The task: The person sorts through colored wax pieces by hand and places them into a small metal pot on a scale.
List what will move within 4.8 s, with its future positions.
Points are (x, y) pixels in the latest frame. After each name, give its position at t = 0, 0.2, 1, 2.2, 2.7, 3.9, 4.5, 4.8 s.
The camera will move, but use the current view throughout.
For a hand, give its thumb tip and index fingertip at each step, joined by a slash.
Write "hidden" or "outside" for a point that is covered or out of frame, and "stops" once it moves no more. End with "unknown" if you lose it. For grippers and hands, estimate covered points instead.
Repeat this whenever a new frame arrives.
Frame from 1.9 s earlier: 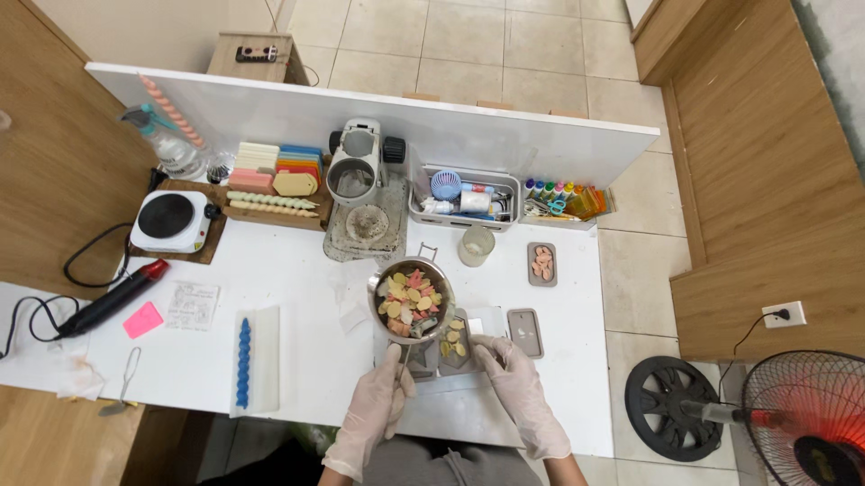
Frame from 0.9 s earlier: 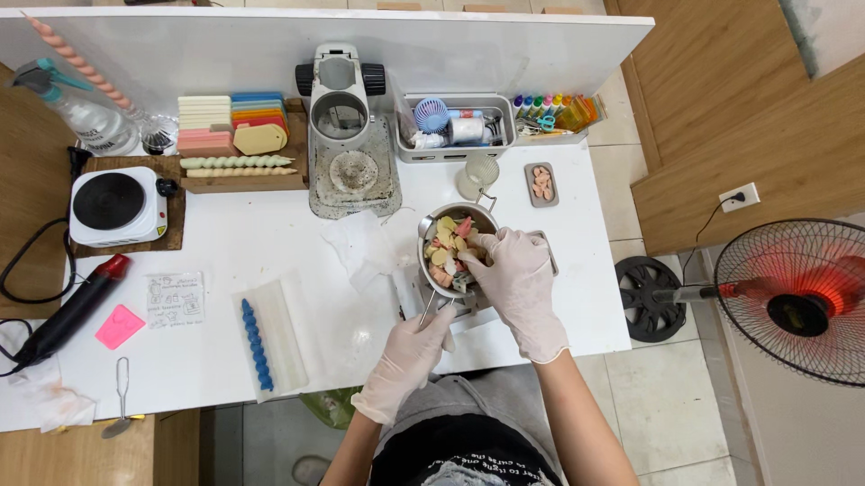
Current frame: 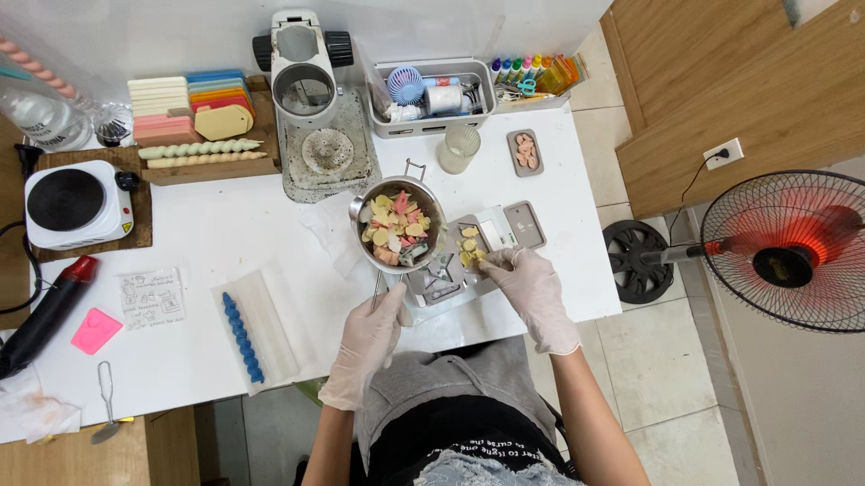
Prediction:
small steel pot of wax pieces: (399, 225) (400, 227) (403, 226) (403, 229) (444, 231) (378, 230) (392, 231) (389, 232)
left hand: (398, 287)/(404, 323) (398, 288)/(404, 324) (401, 286)/(405, 322) (402, 289)/(407, 324) (435, 294)/(432, 332) (380, 292)/(385, 326) (391, 290)/(394, 326) (386, 292)/(393, 328)
right hand: (483, 265)/(488, 265) (475, 273)/(484, 267) (478, 265)/(490, 251) (489, 256)/(491, 245) (470, 246)/(473, 227) (468, 236)/(473, 238) (466, 250)/(478, 241) (465, 252)/(477, 236)

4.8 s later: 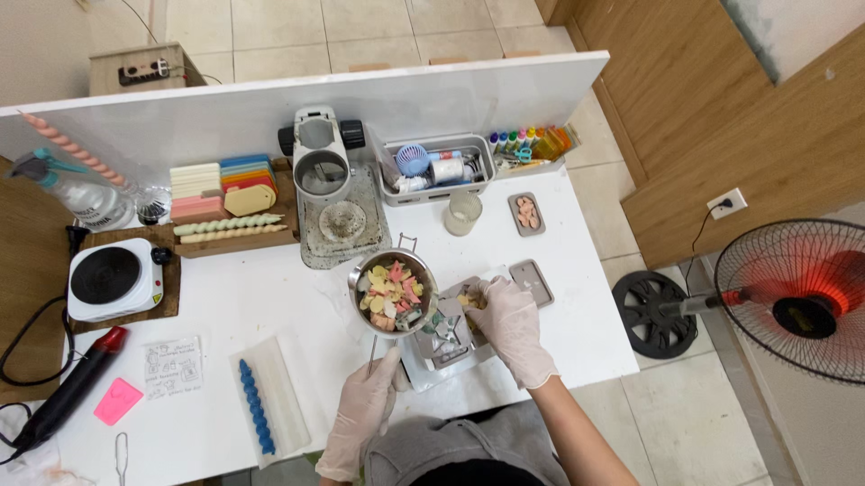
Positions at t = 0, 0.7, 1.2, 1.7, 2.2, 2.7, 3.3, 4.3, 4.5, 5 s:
small steel pot of wax pieces: (393, 292) (405, 290) (435, 295) (427, 300) (409, 299) (410, 298) (474, 316) (439, 305) (415, 302) (419, 305)
yellow wax piece: hidden hidden (417, 302) (472, 294) (496, 326) (484, 336) hidden hidden hidden hidden
yellow wax piece: hidden hidden hidden hidden hidden hidden (447, 318) (521, 294) (495, 308) (468, 305)
left hand: (391, 351)/(398, 387) (402, 351)/(407, 382) (429, 357)/(430, 394) (420, 365)/(421, 403) (407, 364)/(410, 400) (408, 362)/(410, 398) (463, 386)/(460, 420) (434, 372)/(433, 410) (414, 368)/(414, 404) (417, 372)/(418, 410)
right hand: (467, 309)/(478, 293) (467, 309)/(478, 302) (429, 315)/(431, 294) (473, 300)/(477, 292) (502, 330)/(502, 323) (500, 338)/(501, 329) (454, 334)/(458, 311) (519, 297)/(528, 285) (496, 309)/(498, 298) (475, 307)/(474, 295)

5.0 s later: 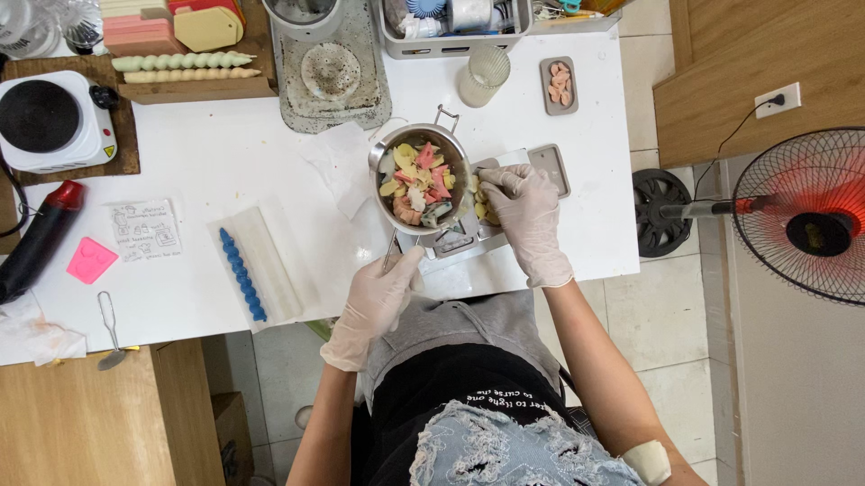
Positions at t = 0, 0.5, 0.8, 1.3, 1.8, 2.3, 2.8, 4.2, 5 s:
small steel pot of wax pieces: (422, 178) (448, 182) (482, 189) (477, 189) (411, 173) (433, 176) (501, 179) (418, 173) (448, 184)
yellow wax piece: hidden hidden (464, 163) (495, 174) (502, 191) (504, 183) hidden hidden hidden
left hand: (415, 252)/(413, 290) (437, 255)/(432, 294) (463, 268)/(456, 297) (460, 262)/(452, 298) (408, 246)/(409, 279) (427, 247)/(422, 286) (345, 231)/(330, 218) (408, 189)/(397, 189) (423, 244)/(414, 232)
right hand: (484, 186)/(485, 172) (482, 185)/(483, 164) (460, 180)/(475, 154) (503, 169)/(500, 163) (508, 191)/(509, 186) (509, 185)/(506, 175) (538, 184)/(543, 176) (537, 197)/(532, 189) (435, 173)/(460, 154)

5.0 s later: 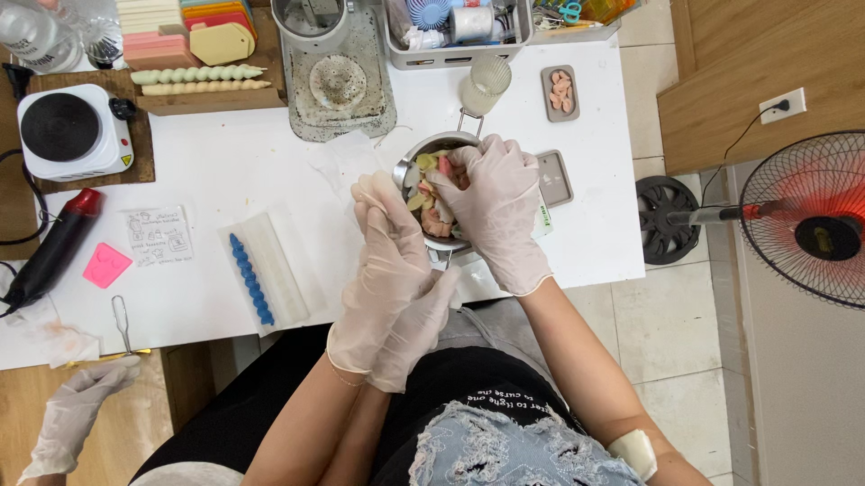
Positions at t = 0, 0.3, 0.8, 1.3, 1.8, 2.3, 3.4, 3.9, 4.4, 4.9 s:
small steel pot of wax pieces: (446, 189) (448, 190) (449, 190) (446, 189) (449, 187) (448, 185) (445, 175) (439, 180) (322, 155) (325, 169)
pink wax chunk: (445, 166) (462, 170) (472, 182) (475, 191) (486, 207) (487, 201) (495, 165) (488, 169) (532, 172) (567, 207)
left hand: (422, 247)/(413, 235) (450, 271)/(449, 301) (450, 273)/(449, 302) (450, 273)/(450, 300) (452, 273)/(452, 300) (451, 272)/(452, 295) (452, 261)/(449, 288) (445, 267)/(445, 292) (355, 238)/(365, 271) (349, 244)/(363, 276)
right hand: (433, 178)/(458, 160) (461, 182)/(462, 164) (468, 193)/(464, 174) (471, 212)/(475, 180) (473, 232)/(485, 196) (482, 221)/(491, 209) (508, 173)/(488, 148) (497, 182)/(495, 153) (534, 182)/(537, 161) (574, 204)/(572, 199)

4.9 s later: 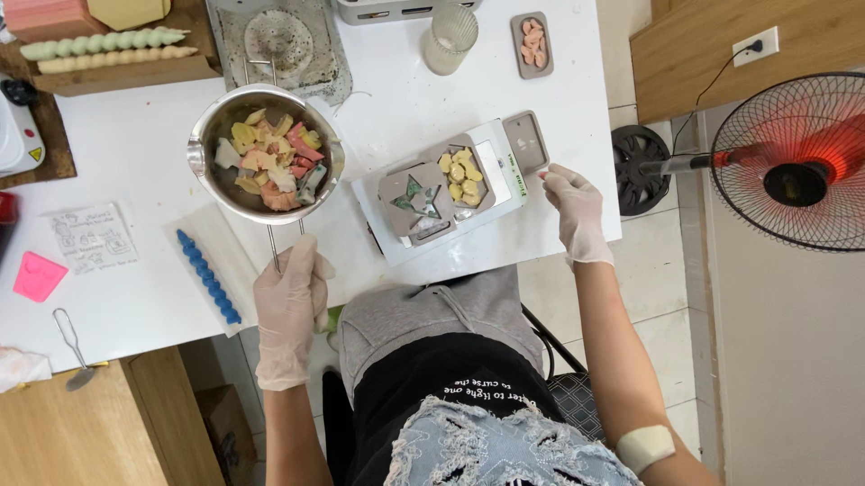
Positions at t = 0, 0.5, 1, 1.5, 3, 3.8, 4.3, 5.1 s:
small steel pot of wax pieces: (268, 155) (293, 138) (301, 126) (301, 131) (91, 210) (93, 229) (162, 189) (248, 165)
pink wax chunk: (543, 174) (538, 97) (534, 78) (534, 128) (516, 156) stops
small white scrap: hidden hidden hidden hidden hidden (261, 200) (227, 133) (249, 166)
left hand: (306, 240)/(326, 273) (326, 226)/(341, 262) (333, 212)/(348, 250) (335, 213)/(347, 249) (175, 272)/(213, 292) (172, 285)/(213, 302) (217, 253)/(251, 280) (289, 251)/(311, 281)
right hand: (551, 173)/(549, 166) (543, 94)/(545, 89) (538, 78)/(541, 70) (540, 124)/(535, 128) (272, 207)/(273, 195) (273, 205)/(274, 198) (265, 149)/(268, 122) (306, 181)/(312, 154)

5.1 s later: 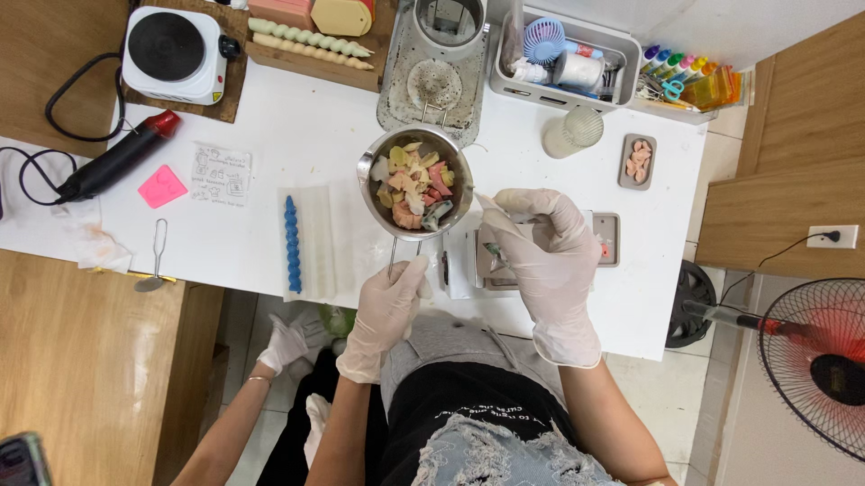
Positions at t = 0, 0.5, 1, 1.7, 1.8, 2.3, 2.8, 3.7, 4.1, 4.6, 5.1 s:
small steel pot of wax pieces: (416, 182) (424, 197) (410, 195) (386, 185) (390, 181) (471, 188) (551, 236) (483, 208) (495, 223) (534, 243) (536, 240)
small white scrap: (484, 201) (516, 200) (569, 177) (469, 125) (475, 126) (475, 106) (474, 80) stops
yellow wax piece: hidden hidden hidden hidden hidden hidden (552, 234) (569, 264) (567, 267) hidden hidden
yellow wax piece: hidden hidden hidden hidden hidden hidden hidden hidden hidden (556, 229) (580, 254)
left hand: (419, 262)/(421, 294) (428, 273)/(426, 305) (415, 267)/(416, 298) (400, 252)/(404, 285) (401, 251)/(406, 284) (462, 266)/(452, 297) (521, 316)/(504, 340) (464, 288)/(454, 315) (473, 298)/(460, 326) (499, 316)/(484, 338) (506, 315)/(491, 338)
right hand: (491, 220)/(508, 203) (524, 209)/(535, 189) (580, 181)/(577, 171) (473, 124)/(471, 130) (481, 132)/(480, 140) (561, 175)/(546, 172) (540, 250)/(563, 233) (578, 264)/(574, 264) (589, 267)/(588, 266) (554, 252)/(568, 230) (582, 268)/(590, 250)

